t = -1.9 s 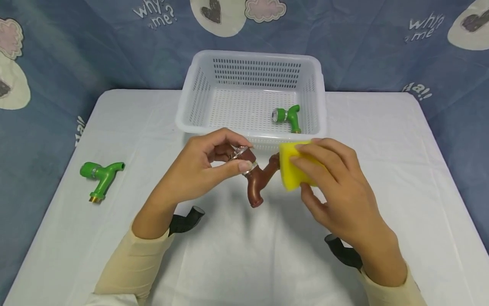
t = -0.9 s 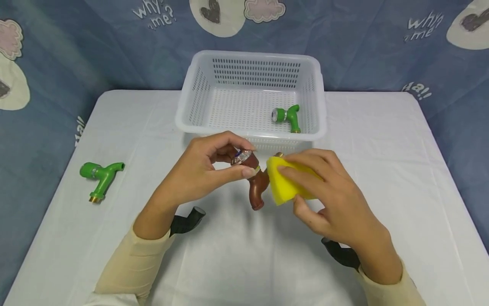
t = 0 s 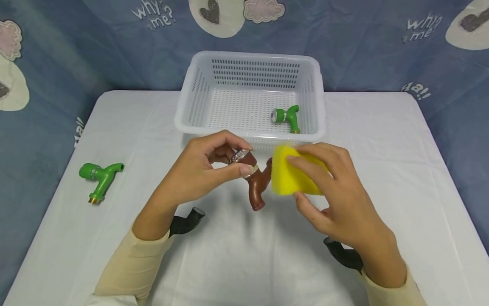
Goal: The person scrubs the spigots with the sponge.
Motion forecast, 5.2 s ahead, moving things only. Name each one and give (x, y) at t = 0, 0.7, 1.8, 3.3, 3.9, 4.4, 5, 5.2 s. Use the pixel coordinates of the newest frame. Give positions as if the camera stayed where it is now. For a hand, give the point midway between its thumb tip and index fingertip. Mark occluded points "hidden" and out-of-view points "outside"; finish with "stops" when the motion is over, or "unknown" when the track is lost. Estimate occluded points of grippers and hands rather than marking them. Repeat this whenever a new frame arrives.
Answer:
brown spigot: (256, 177) (247, 164) (246, 154) (252, 156) (248, 153) (243, 150) (251, 156) (250, 154)
yellow sponge: (293, 172) (286, 174) (285, 177) (271, 188) (288, 174) (287, 179) (263, 200) (264, 190)
left hand: (243, 162) (228, 148) (218, 144) (225, 148) (219, 144) (214, 141) (224, 146) (224, 147)
right hand: (286, 174) (281, 175) (275, 176) (263, 194) (276, 180) (275, 182) (252, 203) (254, 198)

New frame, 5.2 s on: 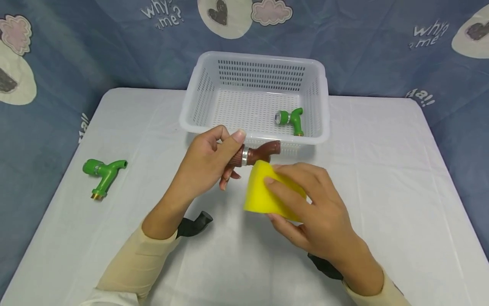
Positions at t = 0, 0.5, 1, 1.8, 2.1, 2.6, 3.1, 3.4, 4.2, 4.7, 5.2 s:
brown spigot: (256, 155) (253, 154) (247, 144) (244, 141) (246, 145) (249, 143) (238, 131) (238, 137) (259, 180) (267, 185) (267, 177)
yellow sponge: (270, 190) (276, 191) (292, 170) (303, 160) (296, 166) (277, 190) (300, 189) (296, 178) (287, 179) (297, 174) (306, 165)
left hand: (230, 146) (227, 144) (220, 136) (220, 132) (222, 135) (224, 133) (216, 125) (217, 126) (259, 185) (265, 185) (263, 175)
right hand: (259, 198) (267, 196) (284, 171) (296, 160) (287, 165) (269, 184) (297, 182) (293, 173) (285, 179) (294, 175) (301, 167)

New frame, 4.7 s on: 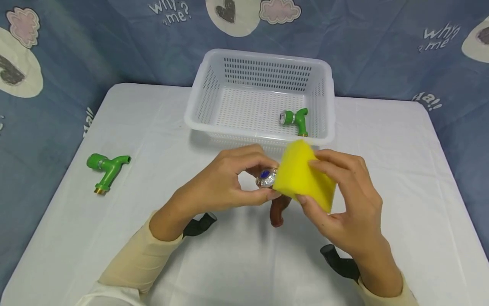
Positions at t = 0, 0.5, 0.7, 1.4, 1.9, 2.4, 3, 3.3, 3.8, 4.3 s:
brown spigot: (273, 185) (273, 178) (260, 178) (262, 175) (271, 163) (255, 113) (264, 100) (269, 109) (276, 122) (262, 119)
yellow sponge: (303, 175) (312, 166) (297, 178) (301, 174) (309, 166) (320, 164) (329, 159) (329, 158) (332, 158) (327, 159)
left hand: (269, 185) (268, 175) (267, 168) (273, 168) (261, 155) (247, 110) (255, 92) (265, 104) (272, 113) (160, 111)
right hand: (300, 176) (307, 168) (296, 180) (294, 176) (298, 168) (310, 165) (319, 159) stops

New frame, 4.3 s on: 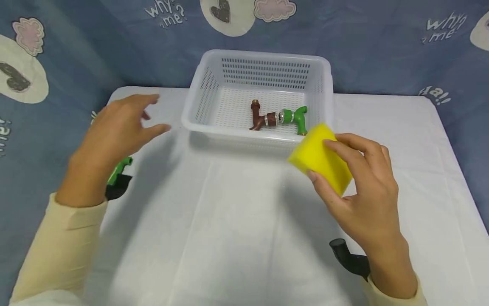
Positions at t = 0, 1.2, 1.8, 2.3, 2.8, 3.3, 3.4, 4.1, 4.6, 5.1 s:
yellow sponge: (321, 158) (287, 178) (301, 166) (286, 181) (291, 184) (306, 174) (290, 186) (290, 185) (323, 164) (305, 175)
green spigot: (118, 171) (245, 178) (267, 178) (255, 173) (258, 172) (265, 173) (263, 172) (266, 168) (272, 172) (269, 174)
left hand: (157, 113) (227, 176) (260, 178) (252, 175) (247, 173) (248, 171) (248, 170) (252, 166) stops
right hand: (312, 158) (277, 180) (289, 171) (276, 183) (279, 188) (297, 178) (287, 186) (290, 186) (317, 166) (299, 174)

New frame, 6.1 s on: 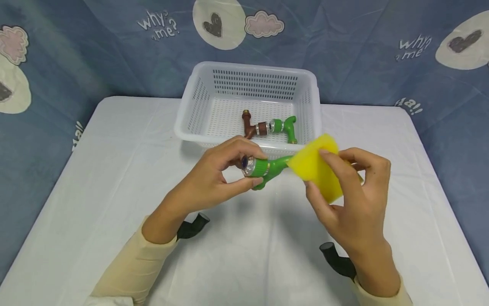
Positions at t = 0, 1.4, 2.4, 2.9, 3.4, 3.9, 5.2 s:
yellow sponge: (316, 167) (311, 176) (290, 179) (296, 179) (299, 180) (310, 172) (311, 165)
green spigot: (267, 169) (267, 163) (263, 173) (271, 178) (273, 179) (274, 181) (275, 183)
left hand: (255, 171) (257, 161) (257, 177) (256, 177) (252, 178) (253, 183) (264, 187)
right hand: (308, 169) (298, 179) (283, 180) (293, 178) (300, 178) (305, 174) (304, 164)

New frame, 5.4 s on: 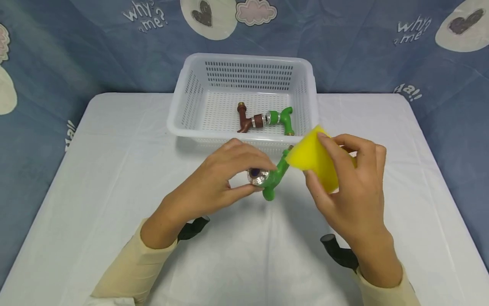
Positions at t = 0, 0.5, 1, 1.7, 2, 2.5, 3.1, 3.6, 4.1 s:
yellow sponge: (316, 157) (297, 168) (305, 162) (307, 157) (304, 162) (289, 174) (280, 192) (284, 188) (287, 186)
green spigot: (271, 177) (272, 184) (271, 182) (271, 179) (267, 178) (263, 167) (258, 167) (260, 173) (260, 172)
left hand: (260, 179) (264, 182) (264, 180) (263, 178) (259, 171) (254, 163) (258, 164) (261, 168) (261, 168)
right hand: (304, 155) (293, 164) (304, 155) (303, 152) (298, 159) (278, 176) (274, 192) (275, 188) (277, 187)

